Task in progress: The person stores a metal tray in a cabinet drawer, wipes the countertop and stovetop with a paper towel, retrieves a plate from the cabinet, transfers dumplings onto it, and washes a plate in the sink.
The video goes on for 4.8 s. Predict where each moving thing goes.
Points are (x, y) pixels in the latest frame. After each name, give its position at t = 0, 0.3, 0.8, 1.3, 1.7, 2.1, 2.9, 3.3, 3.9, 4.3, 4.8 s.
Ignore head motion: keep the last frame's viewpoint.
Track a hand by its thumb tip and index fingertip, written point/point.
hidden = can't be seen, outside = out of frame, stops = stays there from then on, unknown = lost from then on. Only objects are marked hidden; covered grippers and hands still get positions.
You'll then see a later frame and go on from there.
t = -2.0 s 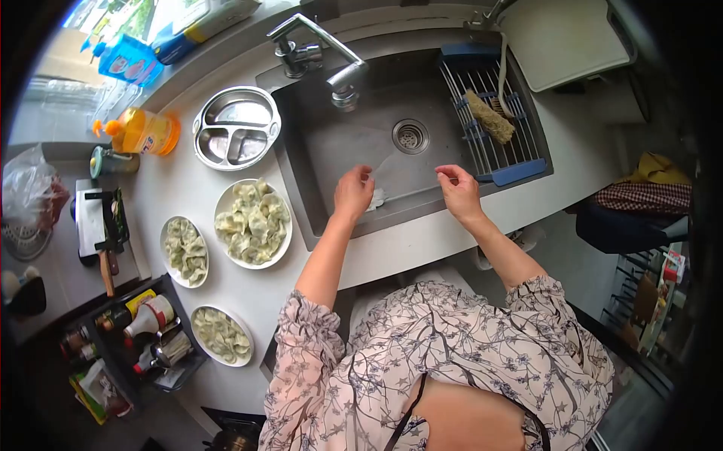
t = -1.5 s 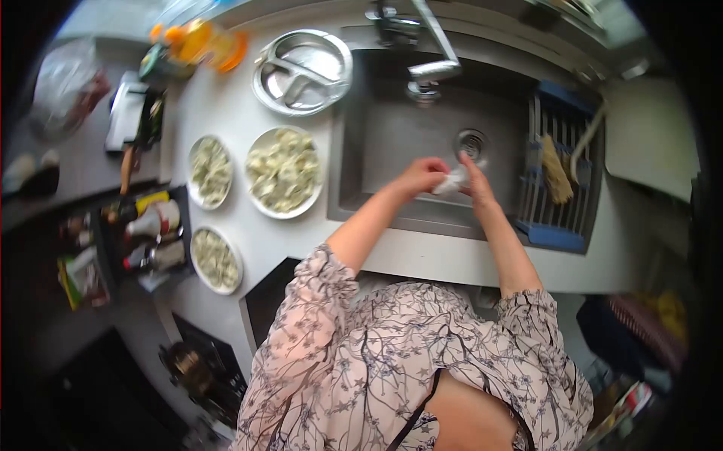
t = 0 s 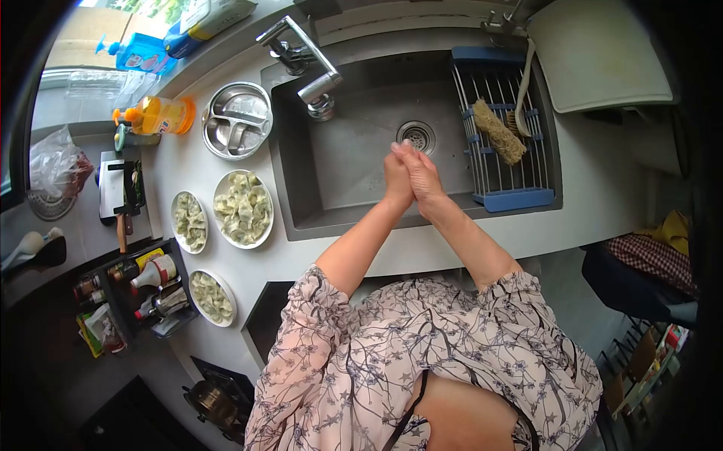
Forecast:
divided metal tray: (237, 121) (237, 121) (237, 121) (227, 120) (224, 84) (344, 95) (442, 147) (479, 152) (484, 151) (411, 200) (243, 381)
white paper towel: hidden hidden (426, 166) (418, 192) (413, 180) (448, 173) (469, 216) (511, 208) (519, 210) (457, 277) (265, 412)
left hand: (399, 143)/(411, 157) (417, 149)/(423, 168) (345, 141)/(336, 131) (247, 132)/(257, 118) (231, 145)/(235, 140) (285, 133)/(257, 110) (360, 187)/(355, 147) (360, 188)/(373, 173) (324, 213)/(312, 199) (301, 356)/(298, 354) (316, 393)/(309, 393)
right hand: (400, 146)/(398, 154) (405, 153)/(405, 158) (417, 153)/(412, 154) (410, 173)/(409, 182) (409, 166)/(400, 165) (427, 161)/(415, 147) (465, 191)/(463, 189) (504, 182)/(502, 173) (521, 176)/(522, 172) (472, 229)/(467, 223) (256, 403)/(252, 394)

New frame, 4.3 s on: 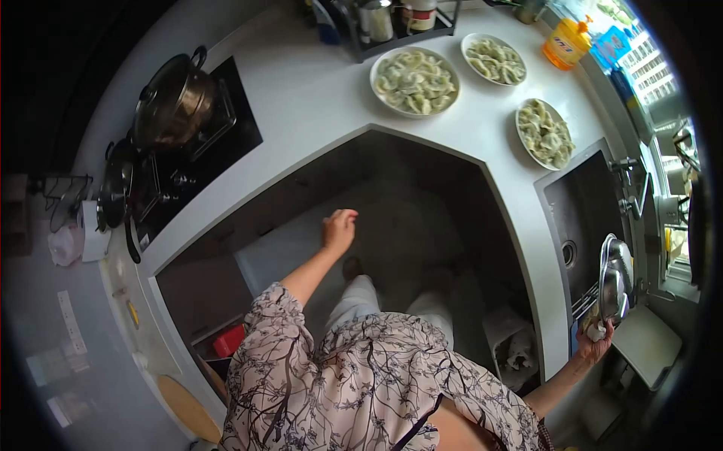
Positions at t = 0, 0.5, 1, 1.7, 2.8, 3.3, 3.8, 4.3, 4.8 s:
divided metal tray: (615, 282) (305, 152) (156, 213) (156, 259) (177, 264) (175, 266) hidden hidden hidden
white paper towel: (596, 331) (387, 213) (197, 193) (202, 248) hidden (232, 296) (218, 242) (222, 223) (209, 230)
dish rack drawer: (255, 221) (255, 221) (256, 228) (258, 261) (239, 277) (226, 274) (213, 250) (205, 232) (205, 232)
left hand: (351, 219)/(354, 216) (238, 248)/(231, 237) (236, 246)/(229, 236) (214, 294)/(223, 285) (194, 255)/(189, 251) (194, 259)/(191, 262) (202, 272)/(204, 270) (213, 228)/(217, 227) (188, 239)/(192, 236)
right hand: (609, 322)/(609, 317) (388, 192)/(386, 175) (190, 184)/(192, 184) (195, 251)/(199, 251) (240, 311)/(240, 295) (232, 305)/(233, 291) (216, 250)/(217, 238) (217, 218)/(220, 219) (212, 215)/(212, 221)

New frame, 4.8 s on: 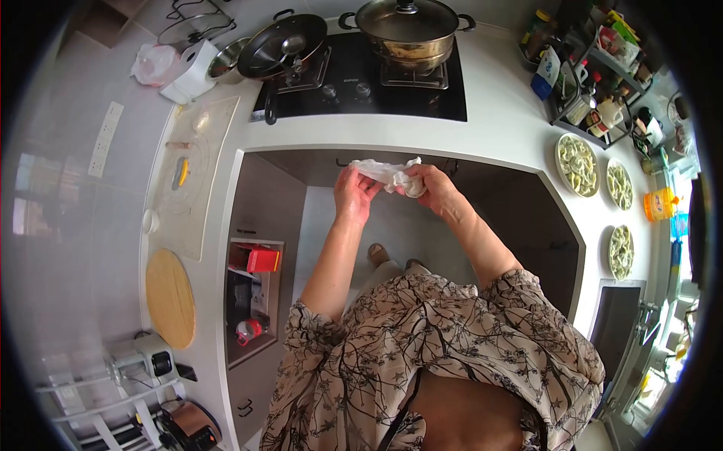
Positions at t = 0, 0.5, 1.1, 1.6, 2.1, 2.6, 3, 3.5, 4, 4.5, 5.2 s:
white paper towel: (390, 176) (333, 189) (234, 238) (218, 286) (205, 317) (201, 369) (201, 365) (202, 367) (186, 329) (166, 286) (195, 258)
white paper towel piece: hidden hidden hidden hidden hidden (248, 285) (227, 287) (193, 296) (187, 225) (175, 182) (190, 184)
round bamboo tray: (171, 298) (171, 298) (171, 298) (171, 298) (171, 298) (171, 298) (171, 298) (176, 307) (175, 268) (138, 183) (161, 210)
left hand: (353, 165)/(357, 164) (310, 195)/(311, 193) (226, 260)/(229, 246) (209, 290)/(209, 287) (204, 326)/(205, 314) (212, 362)/(203, 362) (213, 358)/(203, 359) (215, 357)/(204, 361) (200, 326)/(189, 326) (174, 281)/(166, 284) (207, 261)/(202, 252)
right hand: (409, 166)/(401, 170) (330, 171)/(329, 176) (233, 211)/(233, 218) (206, 277)/(217, 272) (204, 331)/(209, 323) (239, 284)/(244, 279) (217, 288)/(221, 279) (184, 297)/(189, 297) (179, 222)/(189, 221) (164, 170)/(175, 161) (180, 172)/(189, 166)

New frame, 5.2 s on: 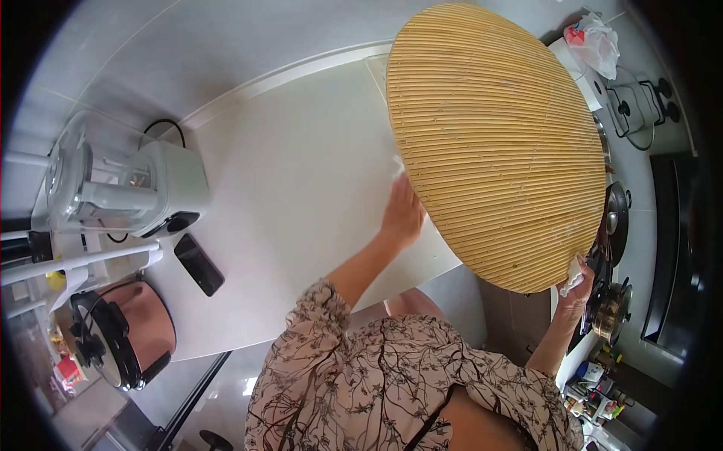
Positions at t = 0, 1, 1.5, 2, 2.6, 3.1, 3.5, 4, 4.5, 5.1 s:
white paper towel: (400, 169) (410, 198) (416, 213) (432, 224) (410, 237) (470, 212) (509, 195) (548, 181) (538, 182) (553, 177)
white paper towel piece: (573, 277) (424, 239) (370, 242) (483, 230) (497, 197) (473, 195) (486, 225) (563, 235) (544, 270) (530, 291)
round bamboo tray: (496, 147) (338, 183) (341, 175) (355, 180) stops
silicone pastry mat: (475, 115) (475, 115) (475, 115) (475, 115) (489, 126) (483, 124) (499, 134) (516, 137) stops
left hand: (426, 207)/(419, 182) (419, 248)/(415, 226) (438, 246)/(425, 221) (453, 240)/(439, 225) (429, 256)/(415, 242) (478, 213)/(466, 199) (523, 211)/(507, 190) (548, 197)/(550, 183) (534, 187)/(533, 182) (547, 191)/(554, 186)
right hand: (581, 264)/(573, 246) (418, 219)/(412, 225) (381, 221)/(377, 219) (482, 222)/(476, 218) (497, 182)/(491, 185) (474, 188)/(470, 185) (496, 208)/(485, 199) (565, 229)/(564, 215) (545, 263)/(550, 255) (533, 285)/(536, 280)

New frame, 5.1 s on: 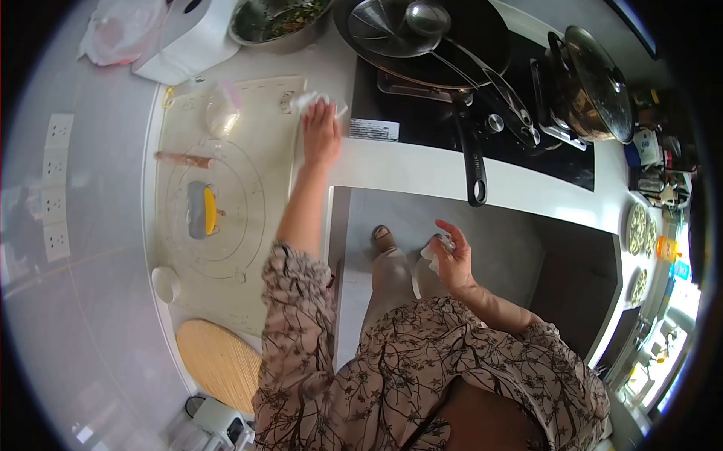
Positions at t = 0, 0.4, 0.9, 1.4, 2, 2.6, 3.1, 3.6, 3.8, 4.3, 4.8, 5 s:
white paper towel: (316, 105) (328, 132) (419, 150) (478, 145) (375, 128) (381, 123) (417, 132) (454, 144) (342, 147) (506, 163) (387, 116) (354, 107)
white paper towel piece: (436, 250) (451, 257) (462, 269) (483, 260) (486, 259) (469, 239) (477, 237) (507, 242) (519, 247) (532, 254) (524, 257) (521, 257)
left hand: (334, 121)/(333, 104) (343, 155)/(347, 139) (431, 173)/(433, 153) (479, 144)/(482, 145) (373, 141)/(373, 128) (364, 135)/(372, 115) (365, 114)/(374, 98) (438, 158)/(451, 144) (357, 155)/(352, 138) (494, 177)/(504, 164) (305, 120)/(299, 112) (352, 124)/(352, 106)
right hand: (432, 242)/(436, 224) (447, 246)/(449, 230) (462, 259)/(469, 245) (484, 249)/(489, 238) (488, 249)/(492, 238) (470, 231)/(471, 222) (476, 230)/(477, 220) (507, 234)/(506, 223) (518, 238)/(518, 227) (533, 244)/(533, 233) (524, 246)/(526, 236) (521, 246)/(523, 236)

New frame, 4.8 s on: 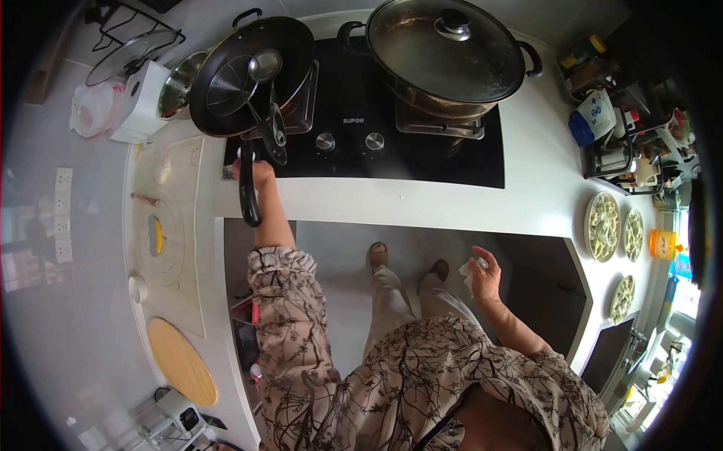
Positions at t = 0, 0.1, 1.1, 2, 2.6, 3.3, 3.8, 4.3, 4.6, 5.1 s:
white paper towel: (313, 148) (287, 144) (359, 110) (341, 81) (360, 150) (338, 103) (328, 128) (337, 158) (425, 160) (358, 119)
white paper towel piece: (472, 271) (469, 271) (483, 267) (491, 249) (493, 251) (486, 252) (487, 254) (505, 268) (502, 268) (495, 250)
left hand: (254, 159)/(248, 152) (287, 159)/(284, 143) (352, 121)/(365, 113) (336, 93)/(339, 86) (353, 163)/(358, 156) (346, 106)/(332, 110) (315, 129)/(320, 132) (350, 168)/(343, 166) (425, 175)/(424, 169) (352, 129)/(354, 119)
right hand: (470, 260)/(473, 248) (467, 260)/(469, 249) (484, 256)/(485, 245) (493, 237)/(493, 228) (494, 241)/(494, 231) (488, 241)/(487, 232) (488, 244)/(487, 236) (505, 259)/(504, 248) (503, 259)/(502, 248) (495, 239)/(496, 228)

